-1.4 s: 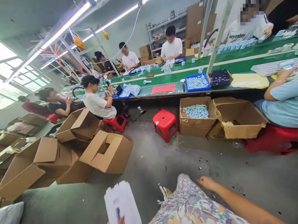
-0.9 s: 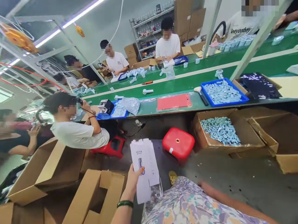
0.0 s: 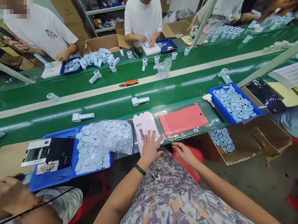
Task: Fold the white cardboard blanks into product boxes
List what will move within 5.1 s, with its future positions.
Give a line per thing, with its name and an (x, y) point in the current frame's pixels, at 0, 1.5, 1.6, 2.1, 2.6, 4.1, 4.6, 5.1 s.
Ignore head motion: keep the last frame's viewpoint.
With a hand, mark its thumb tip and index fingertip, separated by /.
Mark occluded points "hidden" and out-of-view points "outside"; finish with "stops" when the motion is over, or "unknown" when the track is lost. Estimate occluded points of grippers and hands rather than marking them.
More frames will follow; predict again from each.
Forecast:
stack of white cardboard blanks: (146, 131) (162, 127) stops
light blue handheld fan: (140, 100) (157, 100) (171, 104) (191, 118) (193, 119) (178, 89) (191, 91) (191, 91)
light blue handheld fan: (83, 116) (83, 116) (83, 116) (83, 116) (83, 116) (83, 116) (122, 113) (156, 110)
small light blue plastic cover: hidden hidden (227, 92) (196, 117) (197, 118) (182, 92) (192, 94) (192, 94)
left hand: (161, 152)/(161, 138) (160, 101)/(153, 102) (170, 106)/(165, 105) (189, 122)/(188, 116) (187, 122)/(189, 121) (168, 91)/(171, 91) unknown
right hand: (175, 147)/(171, 145) (221, 93)/(223, 95) (221, 94)/(221, 96) (191, 116)/(188, 117) (189, 120)/(186, 116) unknown

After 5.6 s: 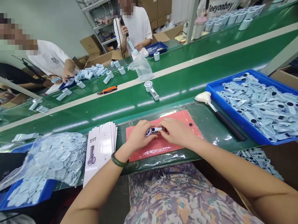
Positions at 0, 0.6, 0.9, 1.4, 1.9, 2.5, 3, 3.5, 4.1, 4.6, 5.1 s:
stack of white cardboard blanks: (100, 149) (100, 149) (100, 149) (100, 149) (100, 149) (99, 162) (75, 163) (75, 163) (75, 163) (96, 170) (93, 167)
white cardboard product box: hidden hidden hidden hidden hidden (102, 154) (105, 149) (106, 167) (105, 166) (103, 160) (102, 159)
light blue handheld fan: (153, 131) (159, 136) (160, 137) (156, 130) (137, 93) (132, 103) stops
small light blue plastic cover: (157, 129) (161, 134) (162, 136) (158, 130) (138, 96) (135, 106) stops
left hand: (155, 136)/(155, 129) (157, 140)/(159, 135) (157, 141)/(159, 136) (150, 126)/(151, 126) (135, 98)/(142, 91) (93, 172)/(89, 163) (94, 171)/(87, 157) (92, 178)/(102, 159) (88, 168)/(93, 156) (93, 165)/(90, 160) (95, 169)/(106, 154)
right hand: (162, 130)/(158, 130) (161, 139)/(155, 133) (161, 139)/(155, 134) (166, 133)/(162, 122) (172, 130)/(168, 124) (115, 156)/(117, 156) (113, 152)/(114, 149) (121, 172)/(107, 158) (126, 134)/(128, 122) (110, 149)/(108, 152) (93, 178)/(92, 168)

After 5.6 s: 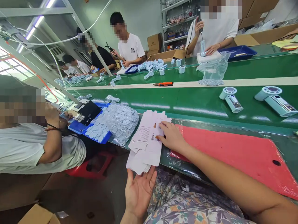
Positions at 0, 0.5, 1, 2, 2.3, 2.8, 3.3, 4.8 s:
stack of white cardboard blanks: (147, 142) (147, 138) (150, 135) stops
white cardboard product box: (150, 138) (150, 134) (151, 133) (172, 165) (186, 176) (199, 177) (201, 171) (209, 181)
left hand: (133, 166)/(142, 161) (136, 136)/(136, 133) (147, 132)/(142, 121) (173, 168)/(173, 161) (189, 183)/(187, 177) (198, 174)/(194, 168) (205, 174)/(197, 170) (216, 213)/(197, 149)
right hand: (156, 138)/(155, 128) (158, 131)/(159, 120) (162, 127)/(166, 118) (200, 145)/(201, 132) (200, 151)/(201, 141) (222, 154)/(218, 144) (227, 157)/(221, 141) (227, 185)/(227, 189)

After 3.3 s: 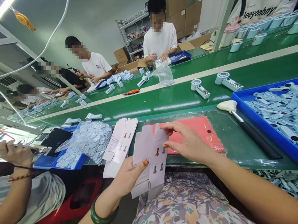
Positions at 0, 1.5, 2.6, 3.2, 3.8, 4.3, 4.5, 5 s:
white cardboard product box: (150, 160) (154, 165) (156, 177) (155, 167) (129, 181) (108, 212) (103, 208) (121, 180)
left hand: (150, 161)/(154, 160) (155, 187)/(154, 143) (148, 217)/(148, 141) (148, 175)/(143, 145) (138, 200)/(127, 173) (104, 204)/(99, 177) (101, 200)/(87, 172) (129, 170)/(109, 151)
right hand: (165, 142)/(160, 132) (160, 163)/(162, 166) (159, 169)/(149, 155) (154, 153)/(153, 149) (141, 189)/(132, 142) outside/(102, 170) (119, 203)/(88, 179) (130, 181)/(107, 161)

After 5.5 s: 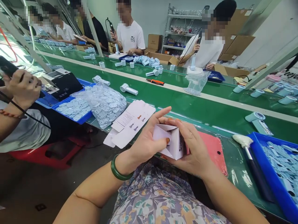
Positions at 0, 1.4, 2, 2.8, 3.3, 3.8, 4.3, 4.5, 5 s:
white cardboard product box: (169, 141) (190, 105) (178, 96) (180, 96) (222, 93) (239, 99) (245, 102) stops
white cardboard product box: (131, 123) (131, 123) (131, 123) (131, 123) (131, 123) (131, 123) (133, 119) (134, 117) (138, 115)
left hand: (171, 141)/(171, 110) (181, 104)/(179, 105) (185, 109)/(181, 107) (168, 121)/(164, 120) (161, 123)/(157, 122) (141, 129)/(141, 123) (133, 134)/(133, 124) (132, 132)/(134, 124) (132, 133)/(136, 121)
right hand: (160, 151)/(173, 121) (207, 126)/(224, 117) (197, 106)/(198, 101) (176, 101)/(180, 87) (215, 97)/(236, 91) (201, 103)/(212, 98) (151, 112)/(152, 108) (151, 113)/(152, 109) (155, 108)/(152, 114)

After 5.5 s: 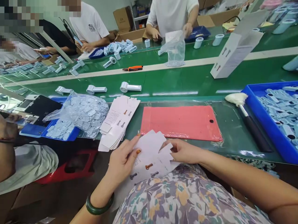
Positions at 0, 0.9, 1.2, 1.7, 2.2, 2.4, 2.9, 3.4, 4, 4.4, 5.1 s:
white cardboard product box: (150, 158) (157, 147) (162, 145) (173, 147) (168, 161) hidden (148, 145) (142, 140) (165, 94) (199, 68) (243, 46)
left hand: (137, 149)/(139, 136) (150, 159)/(141, 123) (153, 158)/(142, 124) (161, 155)/(158, 137) (154, 181)/(142, 151) (147, 147)/(140, 129) (156, 133)/(155, 115) (148, 128)/(144, 103) (150, 103)/(149, 99) (176, 93)/(174, 92) unknown
right hand: (163, 161)/(158, 156) (170, 159)/(166, 140) (170, 152)/(167, 145) (165, 136)/(162, 137) (160, 167)/(165, 114) (167, 147)/(166, 118) (171, 140)/(164, 116) (167, 141)/(165, 114) (175, 122)/(184, 99) (191, 77)/(205, 68) (223, 70)/(250, 59)

